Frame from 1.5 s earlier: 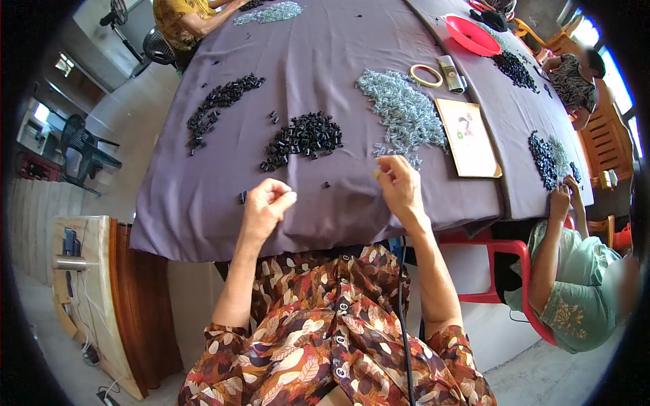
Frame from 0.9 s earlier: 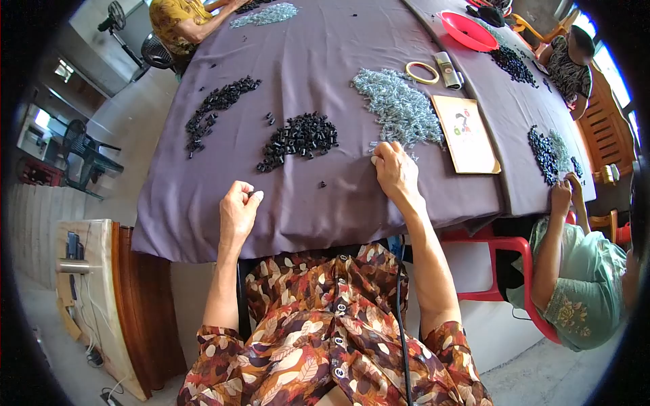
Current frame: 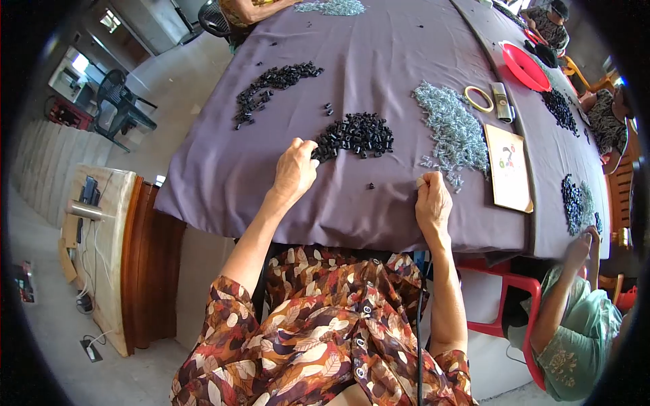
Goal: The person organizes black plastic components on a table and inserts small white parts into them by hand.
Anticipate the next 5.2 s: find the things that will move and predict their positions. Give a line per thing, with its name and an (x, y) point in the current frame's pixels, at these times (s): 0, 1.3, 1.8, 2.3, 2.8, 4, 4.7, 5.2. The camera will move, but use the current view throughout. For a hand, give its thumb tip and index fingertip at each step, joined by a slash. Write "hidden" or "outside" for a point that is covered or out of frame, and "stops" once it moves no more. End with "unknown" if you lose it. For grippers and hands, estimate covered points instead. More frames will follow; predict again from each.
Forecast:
small black plastic socket: (314, 154) (364, 196) (368, 198) (368, 200) (369, 200) hidden hidden hidden
small black plastic socket: hidden (287, 143) (287, 143) (287, 143) (287, 143) (314, 143) hidden hidden
left hand: (313, 159)/(313, 147) (365, 198)/(365, 192) (362, 191)/(364, 189) (365, 193)/(366, 195) (364, 197)/(366, 198) (314, 144)/(306, 148) (346, 146)/(343, 149) (350, 185)/(354, 182)
right hand: (422, 182)/(425, 180) (383, 200)/(386, 195) (377, 205)/(379, 198) (376, 209)/(376, 204) (364, 212)/(373, 199) (377, 204)/(381, 201) (379, 197)/(383, 194) (372, 189)/(376, 184)

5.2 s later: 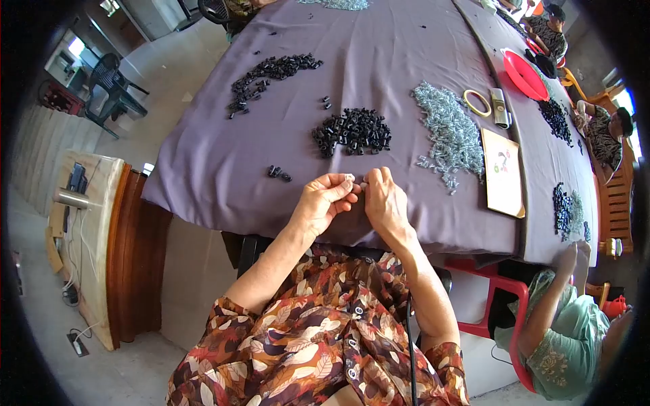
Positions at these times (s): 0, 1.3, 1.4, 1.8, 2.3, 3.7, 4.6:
small black plastic socket: (364, 185) (373, 197) stops
left hand: (346, 182)/(351, 179) (367, 199)/(371, 199) (367, 197)/(369, 198) (367, 197)/(370, 200) (367, 200)/(369, 203) (363, 200)/(367, 200) (364, 196)/(367, 198)
right hand: (368, 186)/(372, 182) (377, 200)/(379, 200) (377, 201)/(379, 200) (377, 203)/(380, 203) (372, 206)/(379, 207) (367, 204)/(374, 206) (368, 202)/(372, 202)

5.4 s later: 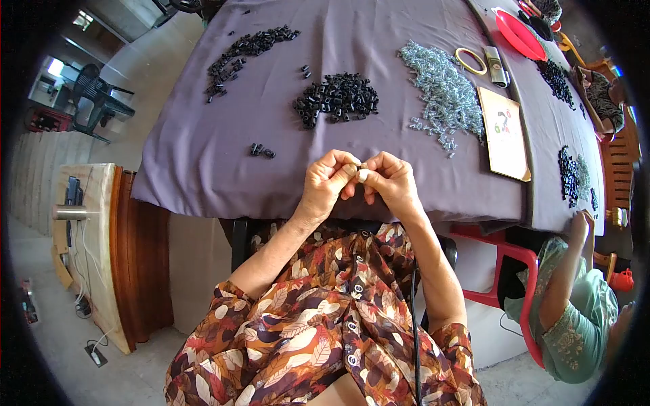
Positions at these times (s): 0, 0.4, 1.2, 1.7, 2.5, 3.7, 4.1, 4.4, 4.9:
left hand: (353, 165)/(356, 165) (354, 164)/(357, 164) (355, 171)/(353, 171) (354, 165)/(352, 166) (274, 149)/(275, 146) stops
right hand: (360, 171)/(366, 174) (362, 169)/(368, 172) (357, 177)/(365, 180) (358, 173)/(366, 174) (454, 154)/(458, 154) (452, 146)/(456, 142) (427, 149)/(433, 144) (414, 155)/(415, 146) (447, 144)/(447, 136)

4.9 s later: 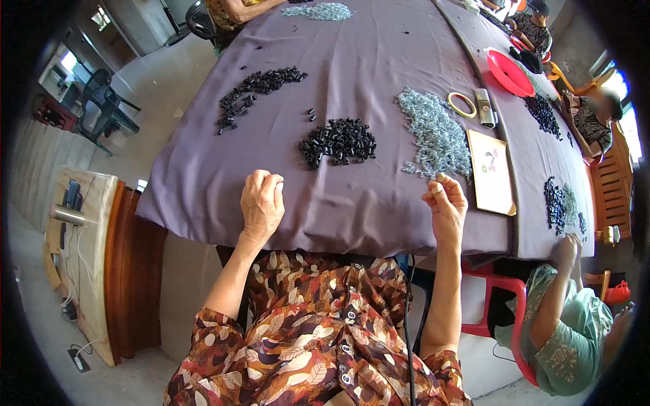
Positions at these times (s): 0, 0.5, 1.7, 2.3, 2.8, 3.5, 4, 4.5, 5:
left hand: (279, 185)/(279, 181) (281, 185)/(279, 178) (388, 204)/(388, 198) (378, 200)/(379, 198) (372, 197)/(375, 194) (371, 196)/(373, 197) (373, 198)/(375, 200) (374, 192)/(373, 199) (367, 188)/(368, 197)
right hand: (435, 185)/(436, 178) (434, 183)/(429, 188) (390, 191)/(393, 205) (383, 196)/(383, 203) (377, 200)/(377, 201) (375, 202)/(375, 201) (380, 201)/(380, 200) (379, 201)/(382, 199) (421, 190)/(422, 183)

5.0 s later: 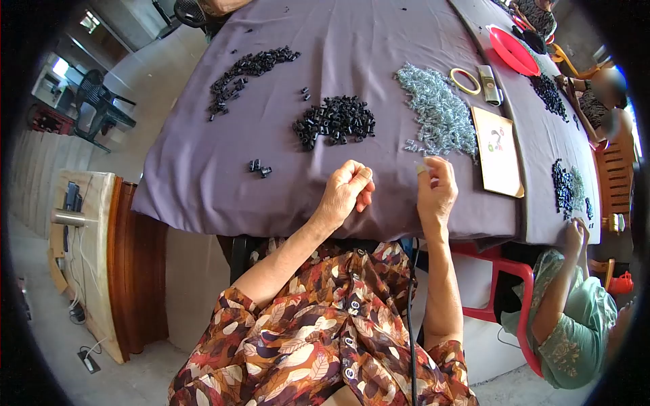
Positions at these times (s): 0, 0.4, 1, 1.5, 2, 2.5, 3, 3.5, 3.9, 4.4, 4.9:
few black plastic sockets: (306, 93) (306, 93) (306, 93) (306, 93) (307, 85) (304, 84) (330, 103) hidden hidden hidden hidden
tiny whitish translucent part: (424, 162) (425, 181) stops
left hand: (367, 169)/(368, 178) (368, 166)/(369, 176) (314, 106)/(315, 105) (310, 97)/(310, 94) (301, 93)/(301, 89) (302, 90)/(302, 87) (334, 106)/(330, 101) (280, 165)/(268, 159) (285, 145)/(283, 130) (357, 143)/(349, 106) (360, 173)/(363, 136)
right hand: (425, 170)/(426, 163) (374, 186)/(378, 181) (385, 178)/(386, 179) unknown

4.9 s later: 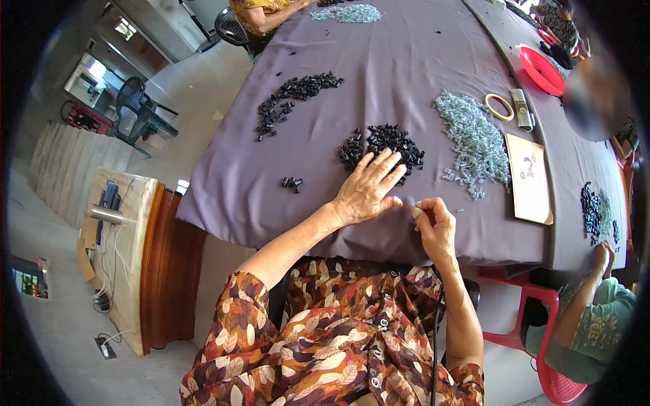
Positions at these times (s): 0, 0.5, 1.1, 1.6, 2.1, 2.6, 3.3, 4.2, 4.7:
small black plastic socket: hidden hidden hidden (336, 195) (336, 195) (336, 195) (364, 199) (401, 212) (387, 206)
left hand: (400, 200)/(403, 165) (352, 168)/(351, 165) (348, 158)/(346, 157) (362, 131)/(357, 130) (369, 128)/(362, 130) (331, 179)/(330, 175) (361, 201)/(360, 196) (398, 214)/(401, 210) (385, 204)/(387, 203)
right hand: (416, 211)/(420, 209) (417, 211)/(421, 209) (415, 210)/(420, 210) (414, 211)/(419, 209) (413, 211)/(418, 210) (438, 198)/(436, 202) (423, 205)/(423, 207) (409, 218)/(411, 214) (394, 224)/(392, 211)

